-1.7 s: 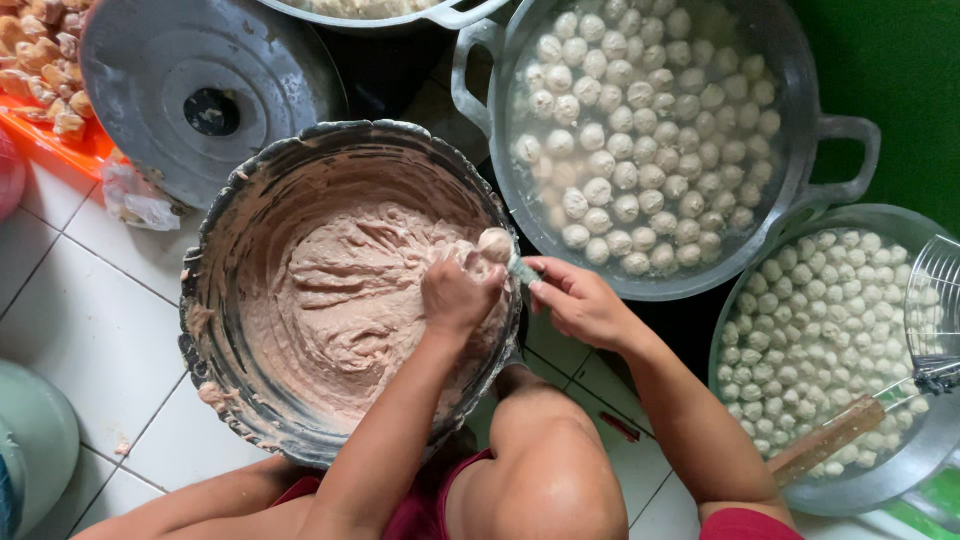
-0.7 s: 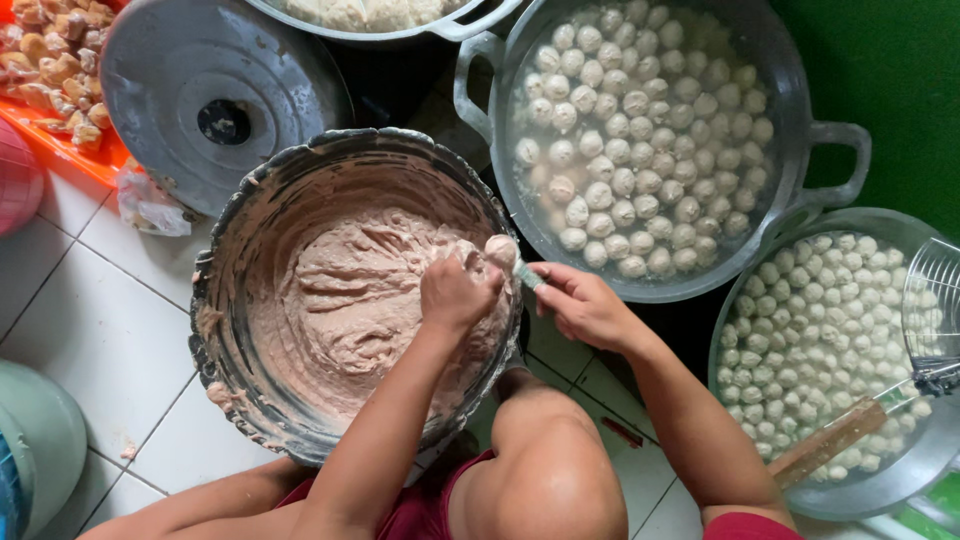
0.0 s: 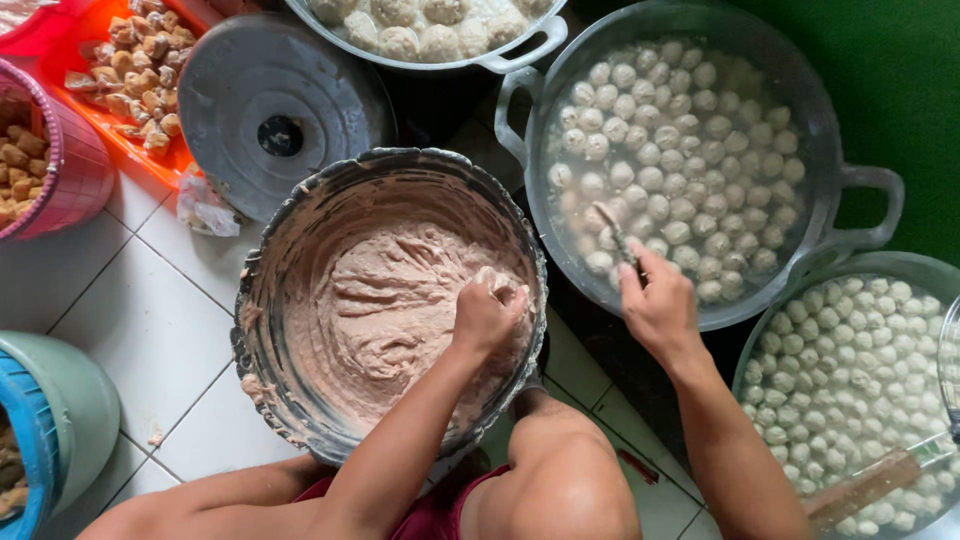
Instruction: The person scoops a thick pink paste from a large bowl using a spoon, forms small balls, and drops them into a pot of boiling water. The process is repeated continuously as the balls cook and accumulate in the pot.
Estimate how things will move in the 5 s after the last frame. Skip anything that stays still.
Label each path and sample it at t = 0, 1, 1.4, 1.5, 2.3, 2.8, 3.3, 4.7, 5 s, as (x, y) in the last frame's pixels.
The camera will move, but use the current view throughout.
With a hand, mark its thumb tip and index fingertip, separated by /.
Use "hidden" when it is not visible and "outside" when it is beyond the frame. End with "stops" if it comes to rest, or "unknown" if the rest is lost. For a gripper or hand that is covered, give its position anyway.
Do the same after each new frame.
small metal spoon: (617, 237) (640, 215) (618, 234) (613, 239) (560, 286) (562, 293) (630, 248) hidden (575, 268)
left hand: (525, 288)/(508, 290) (508, 293)/(476, 286) (461, 271)/(428, 268) (461, 274)/(431, 271) (537, 282)/(523, 280) (550, 285)/(519, 277) (438, 274)/(413, 271) (537, 278)/(514, 286) (537, 271)/(520, 280)
right hand: (623, 261)/(629, 237) (648, 244)/(654, 221) unknown

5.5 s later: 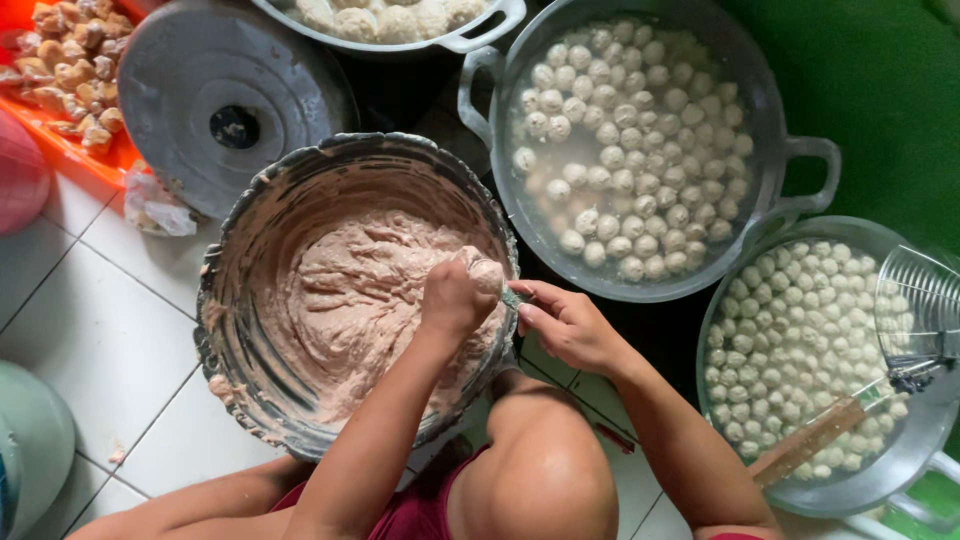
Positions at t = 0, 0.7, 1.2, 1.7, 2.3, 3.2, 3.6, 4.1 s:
small metal spoon: (509, 297) (516, 279) (531, 273) (511, 286) (558, 255) (582, 256) (585, 250) (511, 311)
left hand: (495, 277)/(482, 272) (493, 275)/(482, 277) (485, 278)/(461, 279) (495, 283)/(484, 280) (490, 286)/(465, 287) (487, 287)/(472, 275) (494, 283)/(482, 287) (496, 290)/(485, 290)
right hand: (525, 308)/(508, 282) (536, 303)/(529, 279) (544, 291)/(537, 271) (531, 312)/(524, 281) (576, 273)/(574, 245) (587, 276)/(589, 251) (590, 276)/(596, 263) (529, 325)/(520, 313)

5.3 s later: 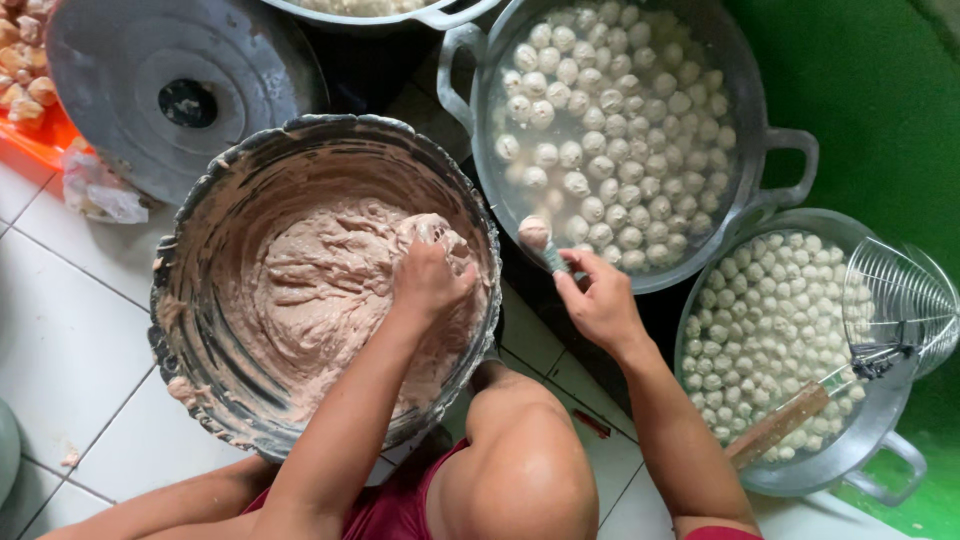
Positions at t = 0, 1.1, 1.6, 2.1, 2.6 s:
small metal spoon: (550, 255) (515, 276) (515, 268) (520, 266) (508, 268)
right hand: (560, 274)/(562, 254) (531, 291)/(524, 278) (535, 289)/(532, 269) (535, 285)/(528, 263) (528, 291)/(519, 258)

